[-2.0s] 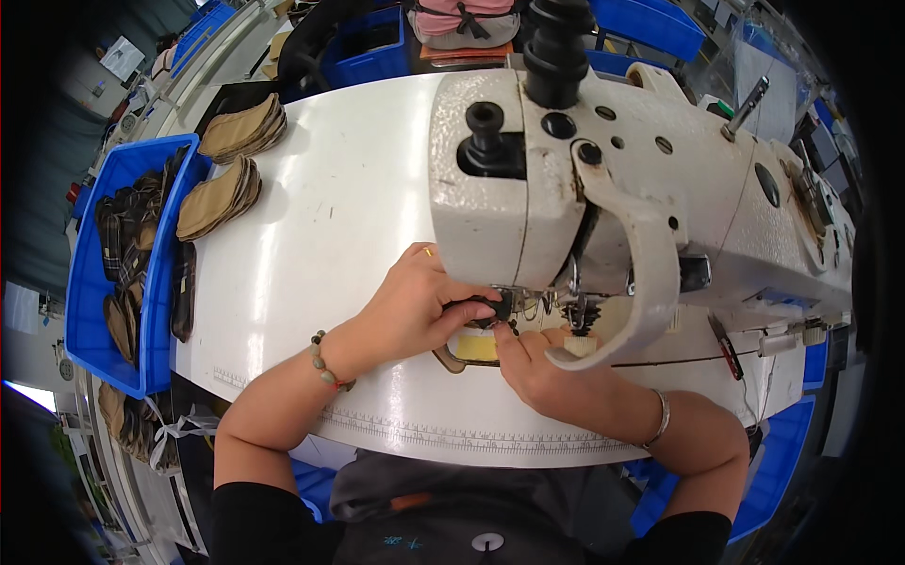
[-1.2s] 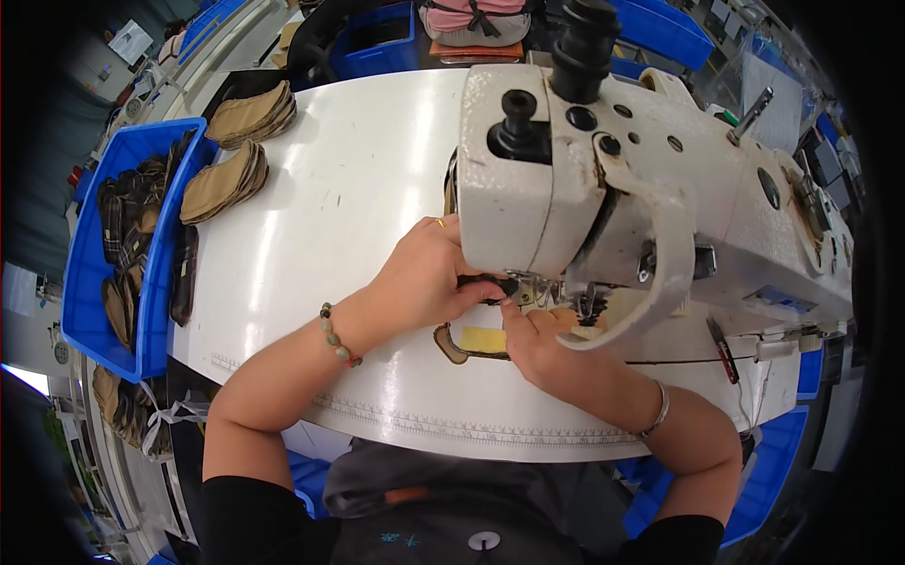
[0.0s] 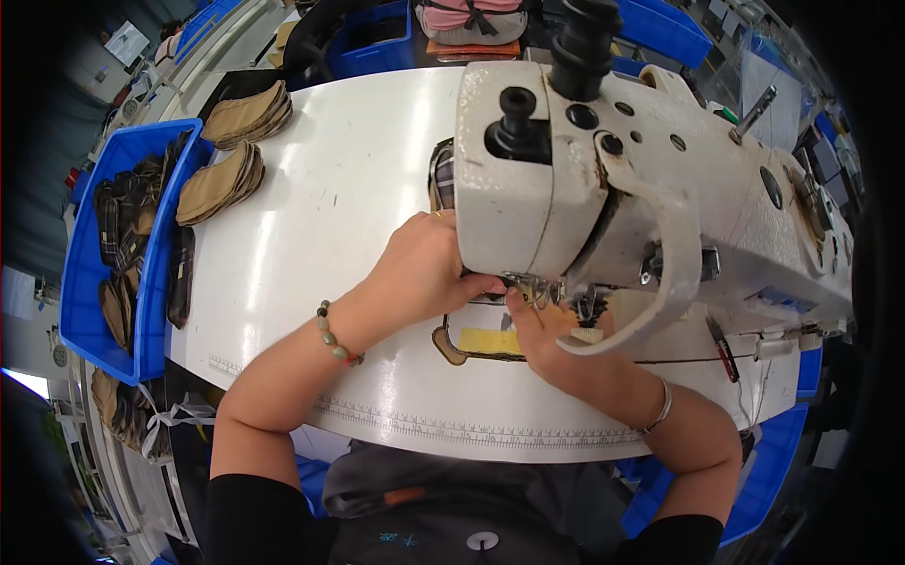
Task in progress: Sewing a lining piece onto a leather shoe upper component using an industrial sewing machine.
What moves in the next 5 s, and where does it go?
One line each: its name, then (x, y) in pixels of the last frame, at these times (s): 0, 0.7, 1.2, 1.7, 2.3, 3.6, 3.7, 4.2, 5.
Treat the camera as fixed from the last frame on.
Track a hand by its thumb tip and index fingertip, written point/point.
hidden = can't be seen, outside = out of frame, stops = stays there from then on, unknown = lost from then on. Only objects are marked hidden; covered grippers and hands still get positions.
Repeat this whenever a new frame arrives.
plaid pouch with tan lining attached: (444, 191) (426, 197) (395, 233) (393, 234) (391, 250) (398, 274) (395, 273) (393, 277) (393, 283)
left hand: (495, 289)/(495, 256) (498, 281)/(505, 257) (497, 286)/(499, 259) (491, 291)/(490, 272) (487, 286)/(489, 261) (475, 313)/(491, 295) (472, 310)/(491, 293) (475, 318)/(498, 297) (479, 320)/(502, 298)
right hand: (533, 319)/(519, 294) (533, 322)/(521, 305) (530, 343)/(521, 332) (512, 356)/(499, 331) (513, 353)/(508, 337) (511, 360)/(500, 350) (519, 351)/(508, 337) (509, 367)/(501, 344) (504, 378)/(501, 366)

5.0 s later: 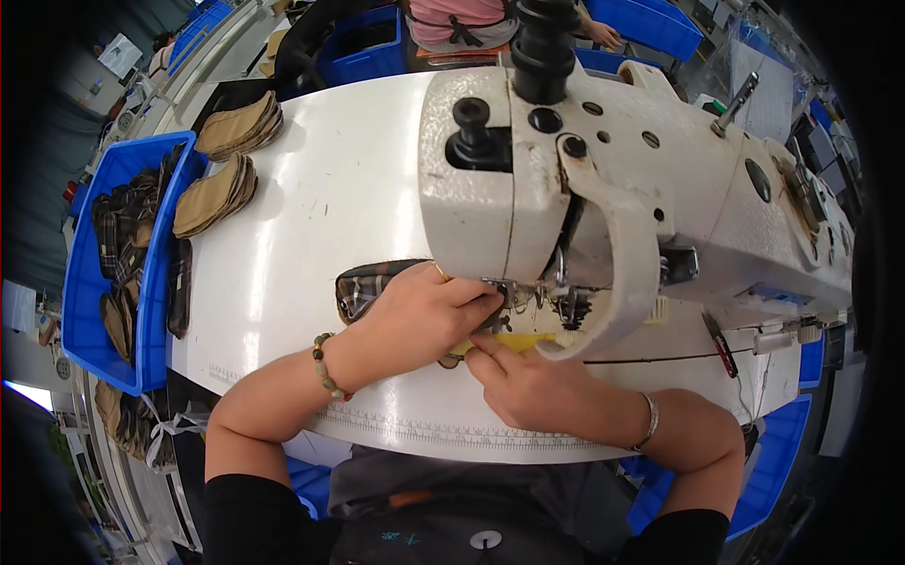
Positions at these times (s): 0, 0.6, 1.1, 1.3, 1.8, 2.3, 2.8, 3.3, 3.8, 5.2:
plaid pouch with tan lining attached: (385, 290) (382, 290) (381, 283) (380, 283) (407, 295) (465, 315) (442, 339) (437, 360) (452, 368) (443, 364)
left hand: (471, 323)/(492, 301) (470, 325)/(493, 301) (463, 322)/(488, 302) (459, 323)/(485, 303) (469, 308)/(484, 290) (459, 315)/(477, 293) (466, 321)/(478, 293) (455, 334)/(477, 295) (456, 333)/(478, 302) (437, 328)/(453, 305)
right hand: (498, 380)/(495, 368) (503, 372)/(497, 353) (504, 358)/(501, 343) (505, 359)/(498, 342) (512, 339)/(501, 326) (513, 345)/(503, 333) (514, 340)/(499, 322) (508, 341)/(493, 322) (507, 359)/(486, 329) (499, 377)/(488, 339)

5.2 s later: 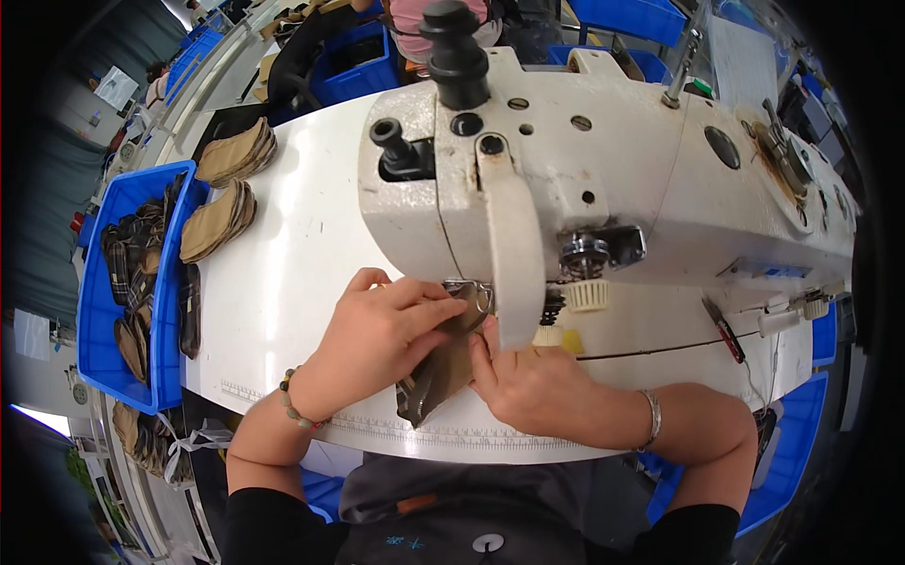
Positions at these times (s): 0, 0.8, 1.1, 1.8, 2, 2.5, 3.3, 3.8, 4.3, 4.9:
plaid pouch with tan lining attached: (441, 367) (453, 381) (458, 376) (467, 366) (465, 357) (459, 320) (460, 300) (478, 316) (471, 310) (461, 301)
left hand: (433, 333)/(446, 309) (462, 350)/(486, 326) (461, 348)/(482, 327) (459, 365)/(493, 336) (472, 342)/(489, 315) (460, 370)/(489, 342) (472, 336)/(484, 318) (482, 335)/(480, 333) (456, 328)/(473, 311) (450, 331)/(468, 315)
right hand: (499, 377)/(485, 340) (506, 359)/(507, 353) (502, 380)/(510, 369) (496, 410)/(510, 403) (496, 390)/(509, 378) (497, 405)/(504, 390) (511, 366)/(509, 347) (509, 390)/(508, 366) (505, 364)/(493, 335) (505, 369)/(490, 341)

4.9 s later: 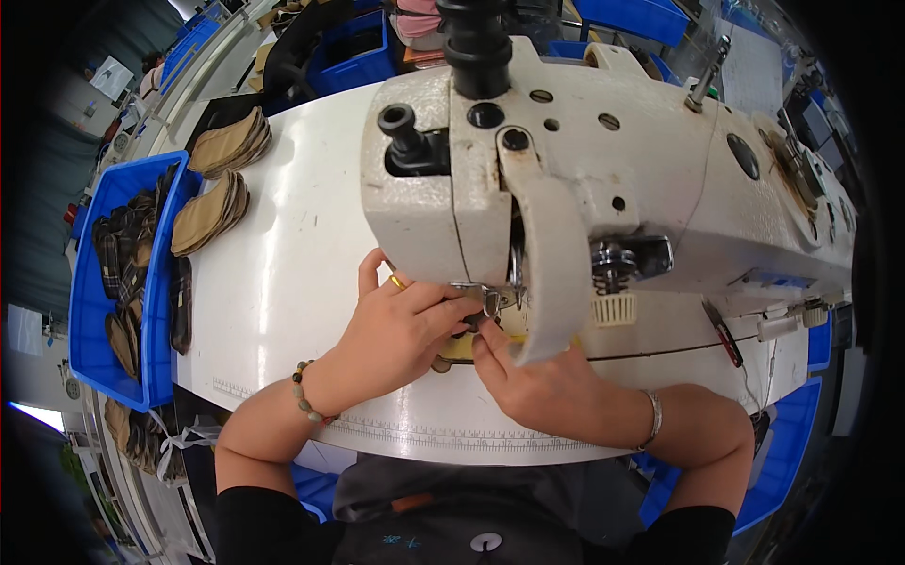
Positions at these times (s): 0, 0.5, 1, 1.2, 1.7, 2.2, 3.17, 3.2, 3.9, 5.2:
plaid pouch with tan lining attached: (460, 299) (399, 268) (389, 249) (389, 246) (382, 251) (374, 258) (409, 227) (407, 228) (400, 243) (398, 243)
left hand: (447, 330)/(466, 314) (452, 344)/(481, 327) (459, 327)/(478, 303) (461, 319)/(480, 298) (462, 314)/(481, 295) (466, 321)/(474, 298) (467, 309)/(477, 283) (465, 303)/(475, 280) (457, 318)/(473, 295) (459, 321)/(473, 303)
right hand: (503, 369)/(489, 341) (500, 373)/(494, 354) (502, 351)/(490, 332) (504, 352)/(493, 334) (508, 349)/(497, 335) (511, 350)/(494, 324) (506, 305)/(496, 296) (509, 304)/(497, 295) (506, 324)/(498, 310) (517, 321)/(509, 313)

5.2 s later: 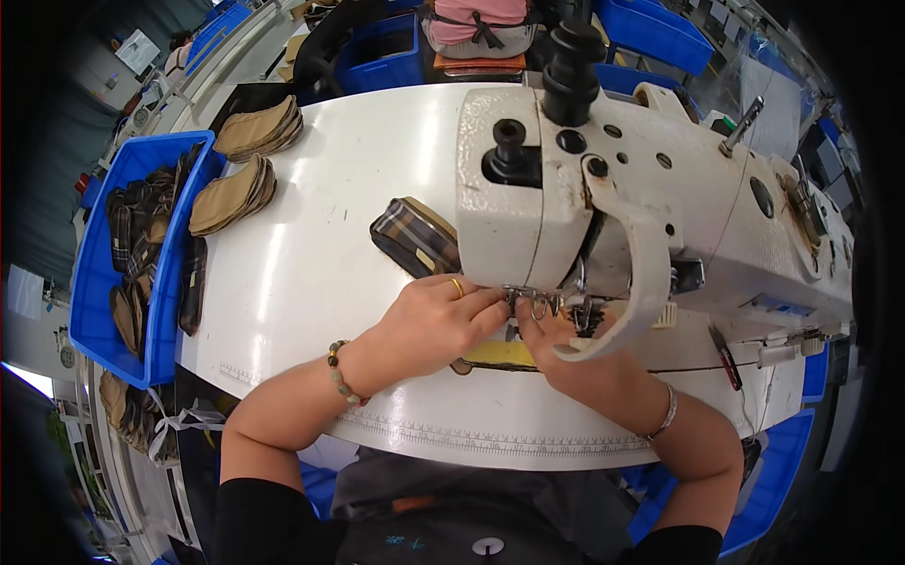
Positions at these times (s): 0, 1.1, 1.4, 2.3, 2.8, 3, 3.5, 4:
plaid pouch with tan lining attached: (423, 246) (400, 263) (393, 261) (507, 411) (731, 486) hidden hidden hidden
tan oval lining piece: (226, 195) (226, 195) (226, 195) (226, 195) (226, 195) (226, 195) (234, 194) (373, 298)
left hand: (481, 326)/(497, 310) (474, 330)/(497, 302) (474, 312)/(487, 296) (483, 490)/(497, 493) (323, 315)/(323, 303) (316, 262)/(311, 243) (250, 186)/(248, 183) (409, 319)/(398, 310)
right hand: (537, 330)/(530, 323) (531, 377)/(521, 351) (529, 380)/(518, 361) (561, 443)/(556, 403) (752, 515)/(775, 501) (704, 444)/(716, 431) (510, 380)/(497, 375) (479, 401)/(460, 374)

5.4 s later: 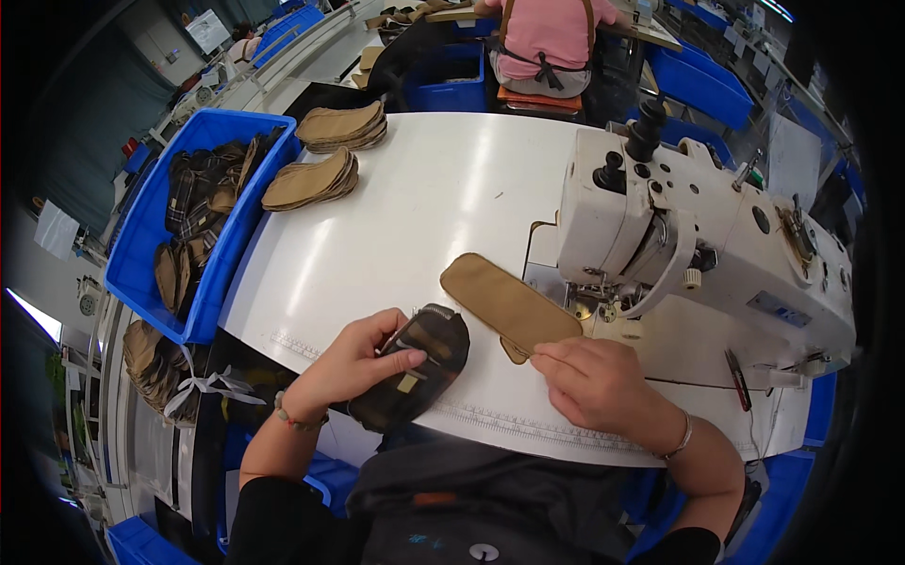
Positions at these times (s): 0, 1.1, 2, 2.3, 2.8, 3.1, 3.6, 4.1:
dark plaid zippered pouch: (410, 370) (508, 408) (516, 409) (515, 420) (516, 426) (484, 433) (486, 449) (467, 385)
left hand: (425, 360)/(419, 346) (509, 408)/(497, 392) (522, 397)/(532, 387) (513, 397)/(527, 386) (516, 428)/(533, 408) (457, 408)/(471, 418) (459, 421)/(471, 430) (476, 360)/(471, 348)
right hand: (547, 385)/(544, 365) (533, 393)/(519, 400) (543, 350)/(539, 378) (536, 372)/(538, 389) (533, 391)/(533, 404) (513, 431)/(517, 433) (502, 459)/(513, 452) (533, 385)/(546, 340)

